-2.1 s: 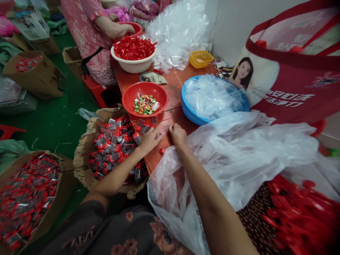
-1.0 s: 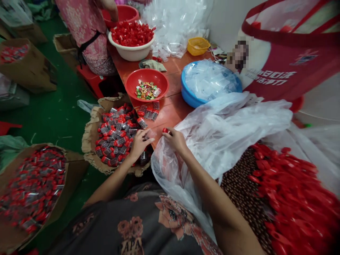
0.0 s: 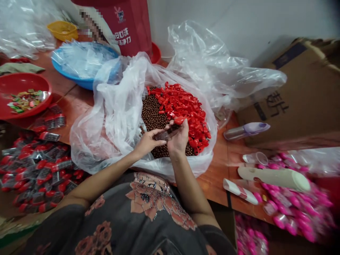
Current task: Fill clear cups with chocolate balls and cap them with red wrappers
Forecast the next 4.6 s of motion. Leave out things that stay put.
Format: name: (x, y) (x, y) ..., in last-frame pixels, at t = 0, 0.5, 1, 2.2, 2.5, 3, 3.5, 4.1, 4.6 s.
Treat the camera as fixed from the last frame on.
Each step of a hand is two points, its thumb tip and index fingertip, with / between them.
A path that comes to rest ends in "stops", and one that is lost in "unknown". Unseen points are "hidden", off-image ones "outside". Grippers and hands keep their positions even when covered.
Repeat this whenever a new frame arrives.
clear plastic cup: (161, 135) (166, 134) (166, 134) (162, 132) (164, 133) (161, 130) (160, 133) (153, 131) (159, 135)
red plastic cap: (180, 120) (185, 124) (183, 122) (168, 127) (166, 125) (166, 123) (163, 126) (166, 127) (170, 128)
left hand: (166, 143)/(167, 131) (170, 141)/(171, 130) (170, 140)/(170, 130) (167, 135)/(169, 128) (164, 129)/(168, 126) (160, 125)/(163, 121) (161, 130)/(164, 126) (153, 126)/(155, 121) (160, 132)/(163, 128)
right hand: (186, 119)/(177, 122) (191, 124)/(178, 121) (188, 122)/(178, 119) (170, 126)/(166, 123) (170, 122)/(166, 122) (165, 138)/(163, 137) (170, 129)/(169, 127) (158, 127)/(157, 123) (173, 128)/(173, 125)

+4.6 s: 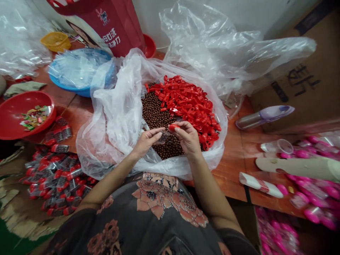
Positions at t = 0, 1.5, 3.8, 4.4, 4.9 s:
clear plastic cup: (162, 137) (162, 145) hidden hidden hidden
red plastic cap: (173, 127) (162, 136) hidden hidden hidden
left hand: (162, 134)/(165, 128) (159, 129)/(164, 126) (61, 133)/(61, 123) (138, 104)/(135, 104) unknown
right hand: (176, 127)/(176, 123) (158, 148)/(161, 134) (157, 143)/(154, 134) (143, 153)/(139, 141) (164, 135)/(161, 125)

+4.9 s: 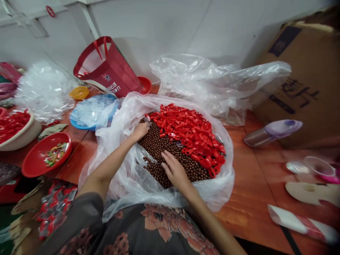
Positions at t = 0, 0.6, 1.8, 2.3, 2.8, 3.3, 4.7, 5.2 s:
clear plastic cup: hidden (150, 161) (177, 158) (182, 157) (182, 155) (169, 150) (170, 163) (172, 166)
red plastic cap: hidden hidden hidden (196, 157) (195, 157) (186, 151) (176, 160) (173, 160)
right hand: (163, 164)/(160, 153) (173, 158)/(170, 150) (197, 169)/(190, 164) (200, 163)/(194, 158) (200, 157)/(193, 152) (191, 154)/(187, 148) (177, 163)/(175, 154) (168, 173)/(171, 155)

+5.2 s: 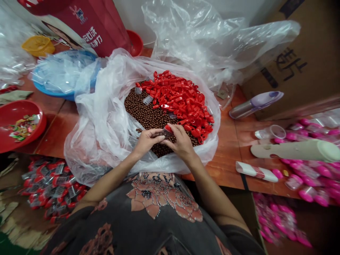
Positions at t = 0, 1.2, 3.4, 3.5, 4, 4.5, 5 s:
clear plastic cup: (166, 134) (160, 143) hidden hidden hidden hidden hidden
red plastic cap: (168, 128) (160, 134) hidden hidden hidden hidden hidden
clear plastic cup: (148, 100) (148, 100) hidden (141, 97) (146, 122) (158, 118) (163, 119)
left hand: (165, 137)/(165, 130) (159, 127)/(163, 125) (141, 101)/(147, 99) (141, 102)/(145, 98) (151, 122)/(149, 113) (162, 124)/(159, 115) (165, 123)/(163, 113)
right hand: (163, 140)/(166, 123) (155, 146)/(158, 133) (174, 134)/(173, 127) (176, 134)/(175, 128) (175, 135)/(171, 130) (171, 137)/(169, 130) (179, 130)/(178, 123)

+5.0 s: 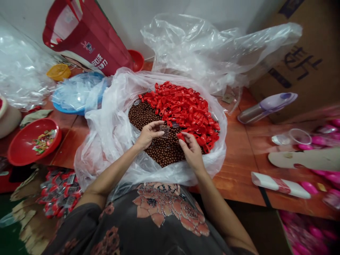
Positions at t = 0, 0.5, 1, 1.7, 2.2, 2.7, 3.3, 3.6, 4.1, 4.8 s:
clear plastic cup: (164, 130) (164, 138) (163, 144) (163, 148) (165, 145) (165, 145) (161, 151) (163, 153) (161, 153) (151, 151)
red plastic cap: (180, 136) (171, 132) (167, 138) (164, 139) (169, 138) (168, 136) (163, 141) (165, 145) (161, 144) (150, 142)
left hand: (165, 134)/(163, 124) (165, 142)/(165, 127) (165, 145)/(165, 131) (159, 135)/(166, 142) (165, 146)/(170, 141) (163, 139)/(167, 135) (159, 136)/(169, 136) (160, 136)/(172, 139) (159, 138)/(166, 136) (146, 134)/(155, 145)
right hand: (180, 141)/(180, 133) (173, 136)/(171, 128) (167, 146)/(164, 135) (160, 154)/(161, 136) (173, 142)/(167, 134) (161, 152)/(165, 132) (164, 154)/(166, 137) (168, 145)/(170, 136) (157, 156)/(157, 140) (150, 156)/(148, 140)

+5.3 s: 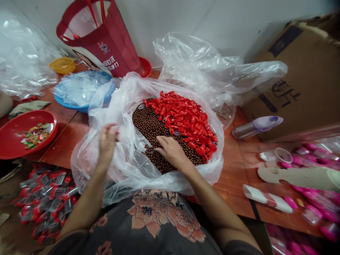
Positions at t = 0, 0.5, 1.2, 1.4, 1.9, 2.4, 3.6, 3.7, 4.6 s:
clear plastic cup: (120, 144) (91, 135) stops
red plastic cap: (122, 138) (94, 131) stops
clear plastic cup: (177, 132) (177, 132) (175, 133) (176, 129) (167, 144) (177, 142) (173, 148) (172, 149) (169, 154)
red plastic cap: hidden hidden hidden hidden (187, 144) (193, 145) (178, 145) (176, 146) (170, 148)
left hand: (114, 128)/(115, 125) (92, 125)/(91, 124) (174, 134)/(172, 133) (178, 133)/(176, 130) (164, 146)/(165, 146) (174, 146)/(174, 142) (173, 153)/(175, 145) (172, 152)/(174, 145) (170, 153)/(172, 144)
right hand: (157, 149)/(157, 138) (177, 137)/(179, 137) (176, 149)/(172, 145) (181, 153)/(176, 148) (189, 151)/(185, 146) (195, 153)/(189, 146) (181, 149)/(177, 141) (178, 151)/(175, 141) (167, 156)/(167, 141)

